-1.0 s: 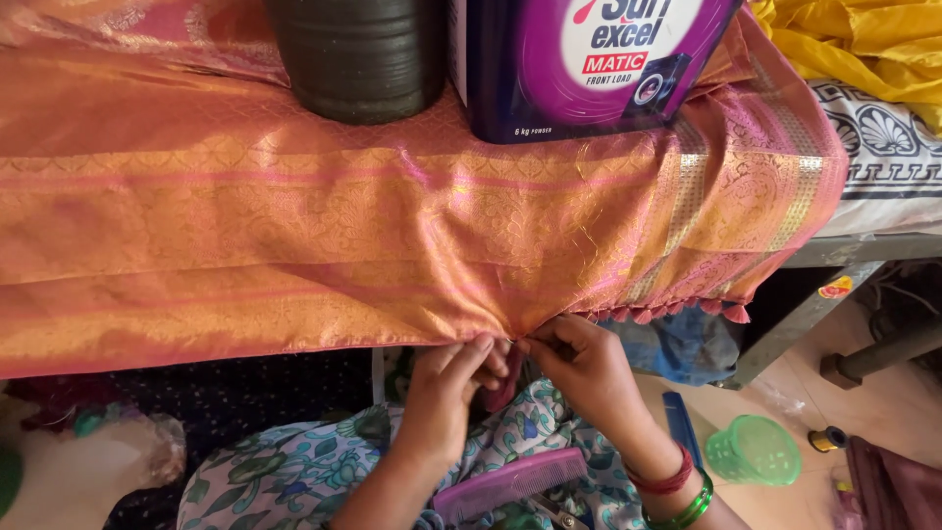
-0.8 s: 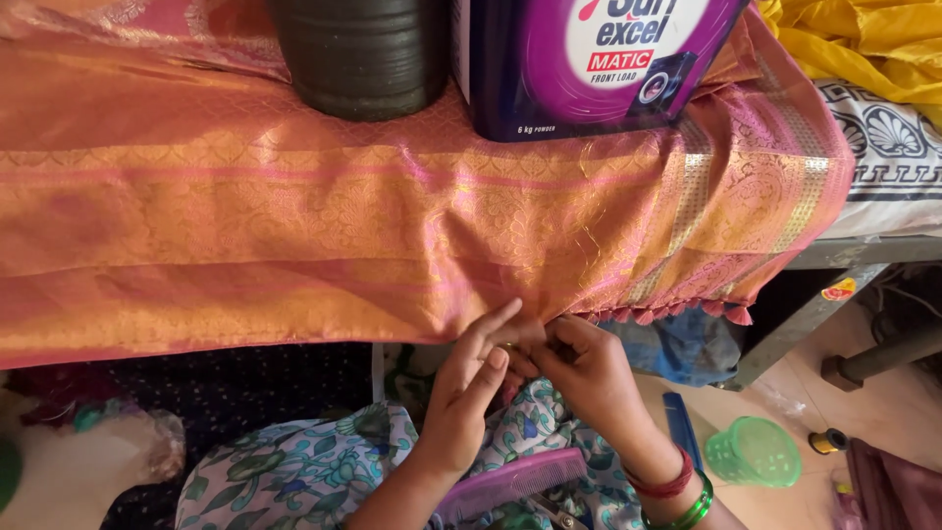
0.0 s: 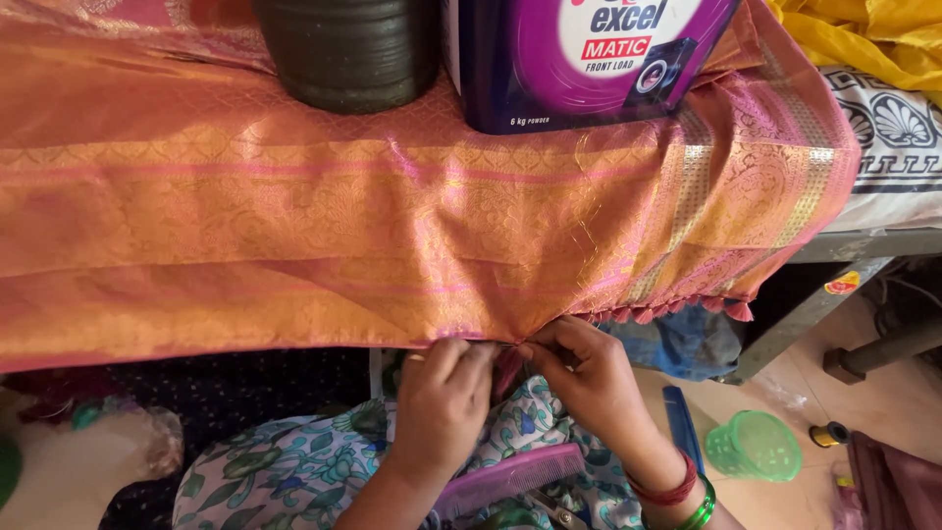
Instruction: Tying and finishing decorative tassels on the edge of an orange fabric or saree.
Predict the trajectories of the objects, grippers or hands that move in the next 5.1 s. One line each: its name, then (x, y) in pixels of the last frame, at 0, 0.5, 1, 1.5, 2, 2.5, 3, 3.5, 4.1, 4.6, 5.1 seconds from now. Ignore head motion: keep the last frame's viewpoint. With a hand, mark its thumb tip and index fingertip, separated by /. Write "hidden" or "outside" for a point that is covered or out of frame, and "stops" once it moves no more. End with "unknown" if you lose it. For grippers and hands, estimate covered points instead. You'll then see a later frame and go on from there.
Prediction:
maroon tassel thread bundle: (505, 374) (502, 372) (522, 363) (521, 364) (542, 381) (529, 367) (523, 379) (529, 391) (533, 356) (523, 359) (529, 365)
left hand: (489, 359)/(491, 345) (524, 372)/(519, 371) (527, 366)/(525, 357) (518, 364)/(518, 362) (524, 385)/(532, 377) (533, 393)/(522, 382) (506, 377)/(522, 344) (512, 368)/(519, 353) (530, 355)/(521, 354) (532, 360)/(525, 359) (536, 363)/(528, 353)
right hand: (524, 351)/(527, 346) (531, 347)/(536, 340) (551, 364)/(541, 344) (543, 365)/(530, 344) (568, 343)/(563, 337) (548, 368)/(552, 362) (558, 375)/(557, 362) (568, 371)/(564, 357) (567, 375)/(552, 354) (552, 355)/(553, 331) (553, 358)/(545, 339)

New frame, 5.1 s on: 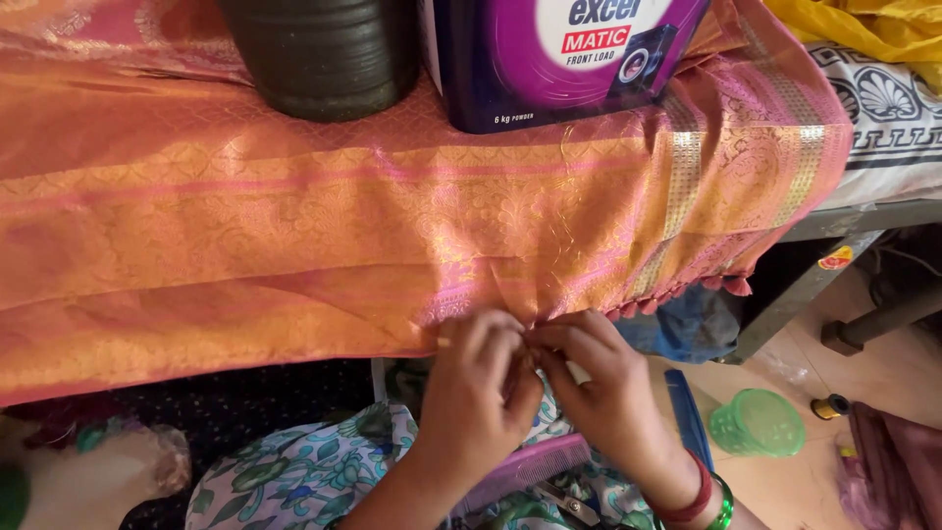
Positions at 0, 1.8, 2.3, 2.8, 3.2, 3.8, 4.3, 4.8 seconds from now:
metal scissors with dark handles: (568, 505) outside (634, 441) (653, 434) (660, 384) (596, 353) (621, 424) hidden
maroon tassel thread bundle: (521, 362) (521, 344) (514, 377) (505, 350) (510, 353) (508, 358) (468, 403) (452, 472)
left hand: (528, 360)/(520, 350) (508, 335)/(507, 334) (500, 347)/(500, 346) (496, 332)/(495, 334) (510, 333)/(522, 325) (507, 341)/(520, 343) (459, 390)/(472, 398) (437, 454)/(453, 467)
right hand: (545, 354)/(536, 335) outside (677, 522)/(678, 506) (674, 495)/(691, 473) (698, 464)/(716, 421) (649, 418)/(658, 363) (664, 471)/(666, 438) (503, 467)/(490, 457)

